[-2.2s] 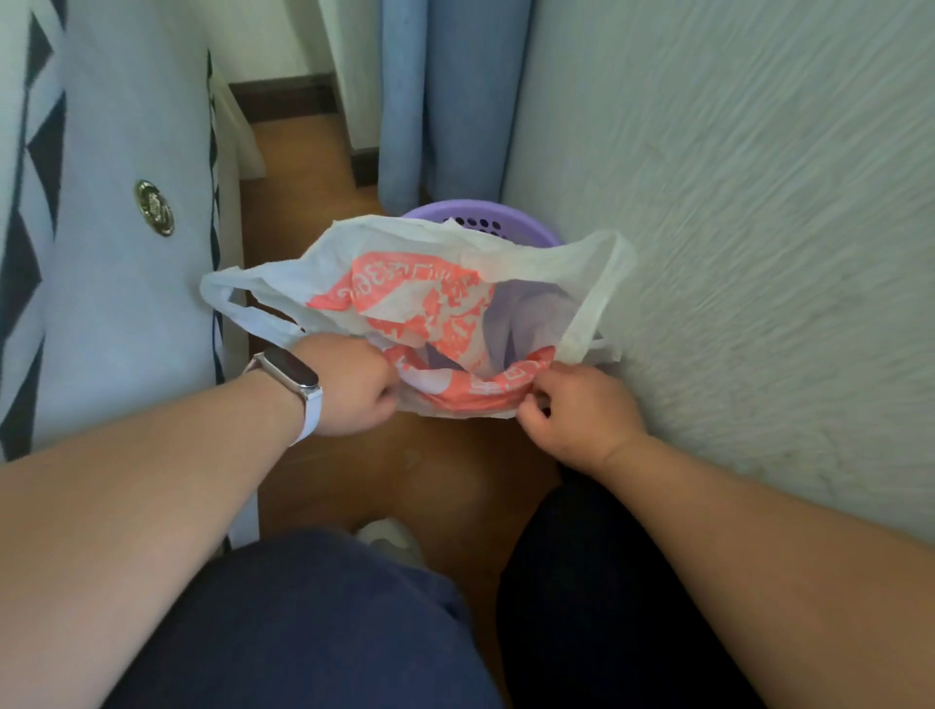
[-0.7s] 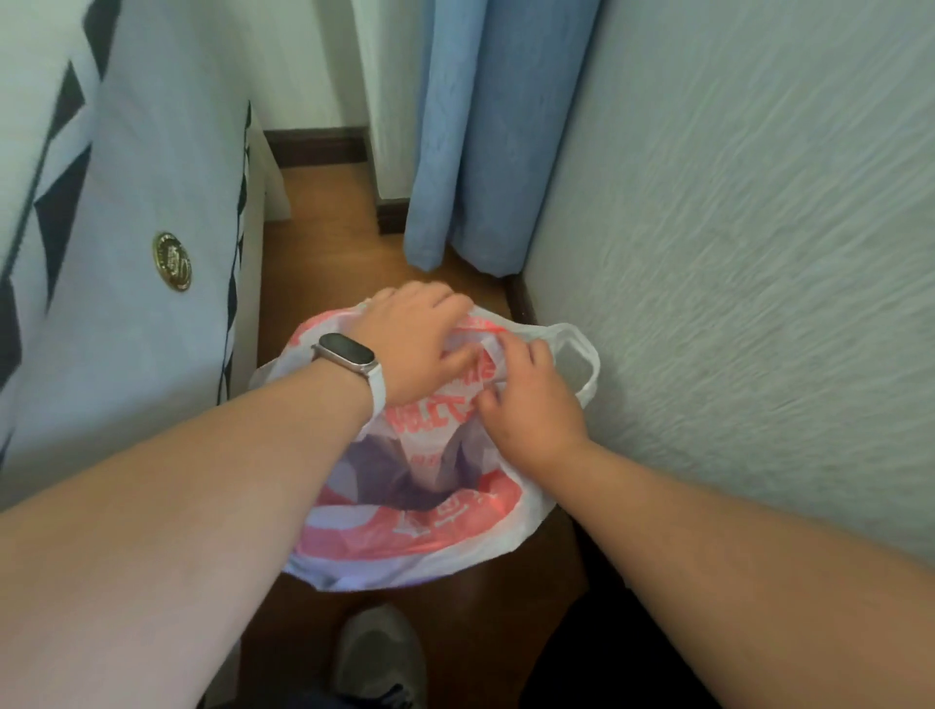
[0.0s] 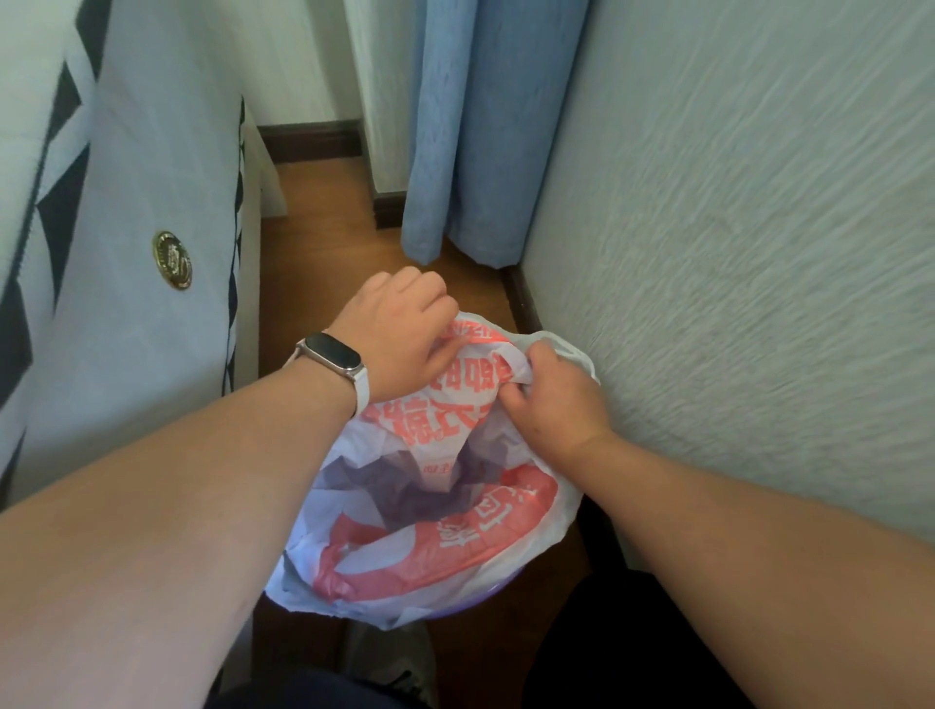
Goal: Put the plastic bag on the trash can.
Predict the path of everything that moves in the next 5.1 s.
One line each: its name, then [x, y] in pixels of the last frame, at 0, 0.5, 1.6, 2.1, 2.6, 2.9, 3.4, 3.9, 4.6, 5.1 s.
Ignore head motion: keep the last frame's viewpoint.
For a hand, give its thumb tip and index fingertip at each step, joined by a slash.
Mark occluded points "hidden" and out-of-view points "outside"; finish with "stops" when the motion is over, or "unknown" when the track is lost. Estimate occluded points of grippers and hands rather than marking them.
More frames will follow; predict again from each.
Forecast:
white plastic bag with red print: [431, 475] [429, 477] [463, 457] [469, 479] [485, 468] [497, 447] [494, 468] [498, 457] [484, 445] [486, 454]
purple plastic trash can: [427, 482] [425, 486] [463, 468] [469, 485] [484, 476] [494, 455] [494, 472] [498, 460] [486, 445] [487, 451]
left hand: [460, 334]/[442, 318] [454, 327]/[423, 323] [444, 311]/[419, 315] [457, 326]/[442, 326] [446, 333]/[432, 335] [434, 341]/[424, 338] [446, 334]/[439, 340] [455, 325]/[443, 320] [442, 311]/[424, 312] [444, 313]/[432, 317]
right hand: [503, 373]/[522, 374] [499, 383]/[501, 393] [523, 348]/[547, 352] [469, 328]/[484, 328] [516, 323]/[532, 325] [548, 323]/[564, 325] [449, 323]/[454, 313] [480, 308]/[508, 301] [510, 302]/[545, 321] [475, 320]/[487, 286]

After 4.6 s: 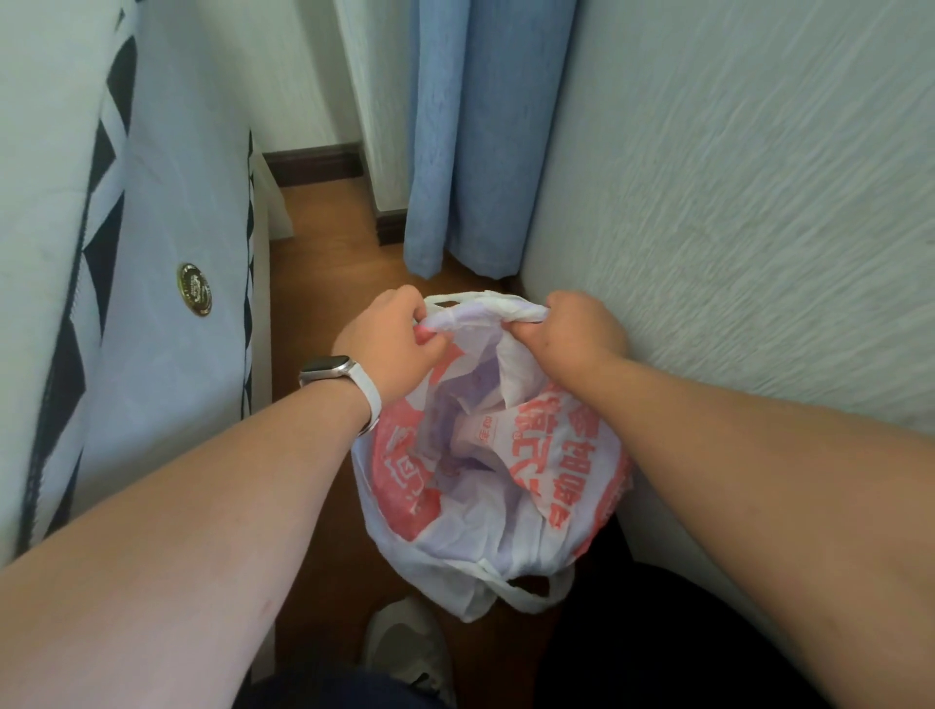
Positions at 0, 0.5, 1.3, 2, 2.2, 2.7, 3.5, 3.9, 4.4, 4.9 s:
left hand: [443, 325]/[427, 326] [445, 326]/[435, 331] [442, 322]/[431, 307] [444, 320]/[434, 326] [444, 319]/[429, 330] [456, 326]/[442, 296] [461, 331]/[443, 336] [446, 327]/[426, 348] [453, 345]/[441, 306] [462, 324]/[439, 335]
right hand: [508, 313]/[543, 330] [475, 332]/[486, 299] [500, 303]/[521, 295] [493, 308]/[519, 297] [488, 312]/[518, 300] [473, 318]/[497, 304] [516, 319]/[539, 328] [462, 341]/[496, 293] [474, 325]/[494, 315] [491, 316]/[524, 316]

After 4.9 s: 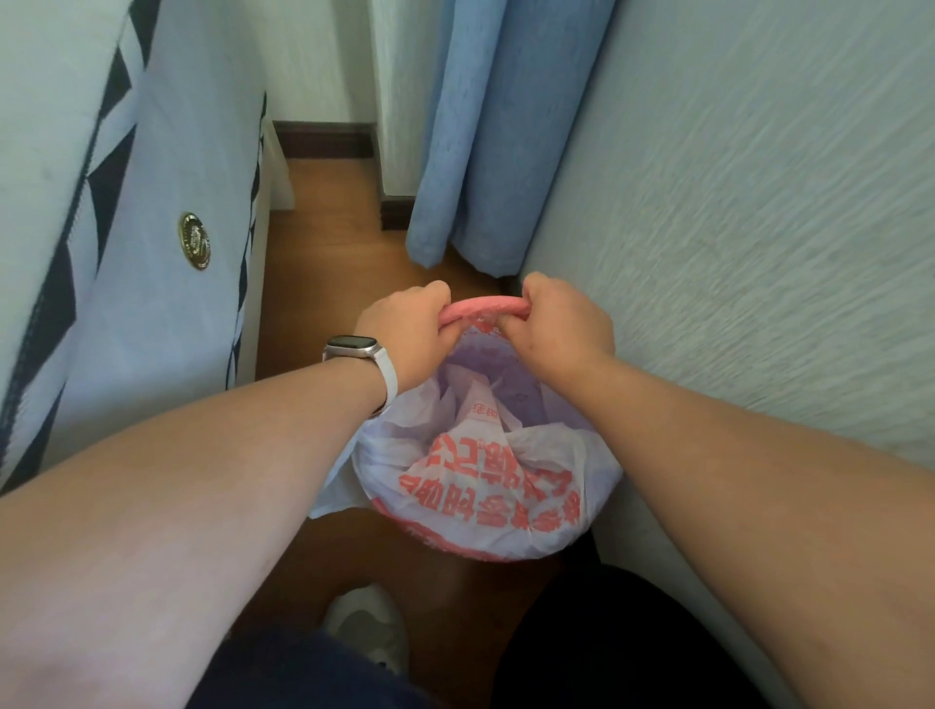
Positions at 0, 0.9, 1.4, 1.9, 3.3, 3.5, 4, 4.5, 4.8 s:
left hand: [464, 312]/[439, 320] [465, 315]/[456, 289] [451, 324]/[451, 278] [449, 304]/[433, 312] [444, 315]/[439, 328] [459, 312]/[440, 328] [456, 316]/[458, 281] [444, 305]/[441, 304] [454, 313]/[446, 318]
right hand: [493, 309]/[525, 312] [506, 302]/[520, 298] [518, 302]/[535, 305] [477, 315]/[484, 291] [454, 320]/[457, 303] [478, 315]/[492, 321] [540, 312]/[545, 314] [471, 322]/[468, 295] [471, 316]/[472, 300]

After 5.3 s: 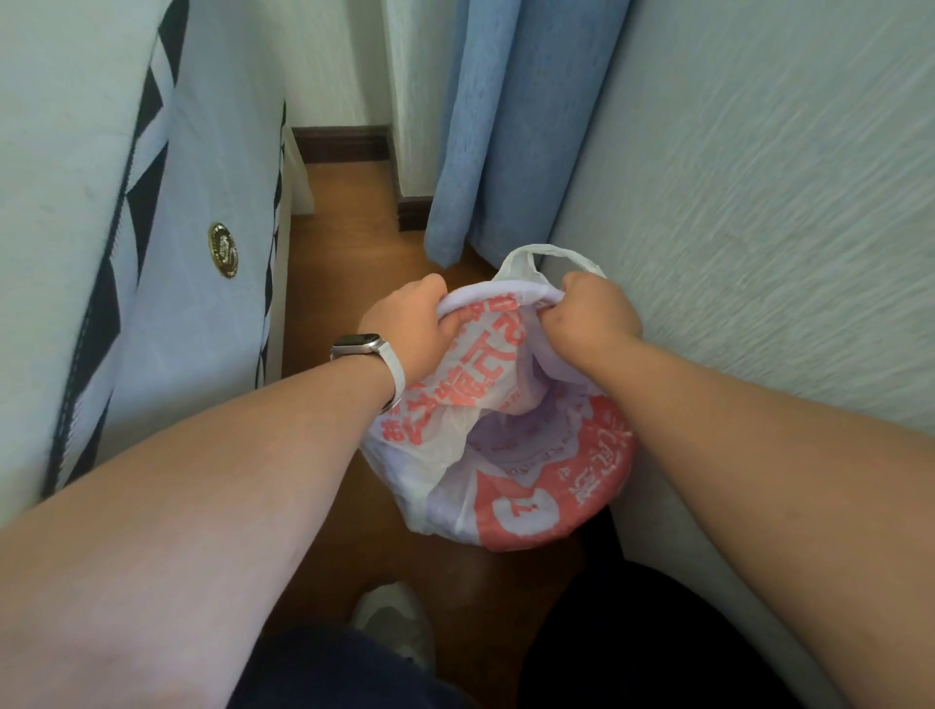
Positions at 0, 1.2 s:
white plastic bag with red print: [500, 421] [496, 403]
left hand: [462, 303]/[446, 308] [436, 312]/[419, 313]
right hand: [554, 298]/[567, 309] [572, 303]/[575, 286]

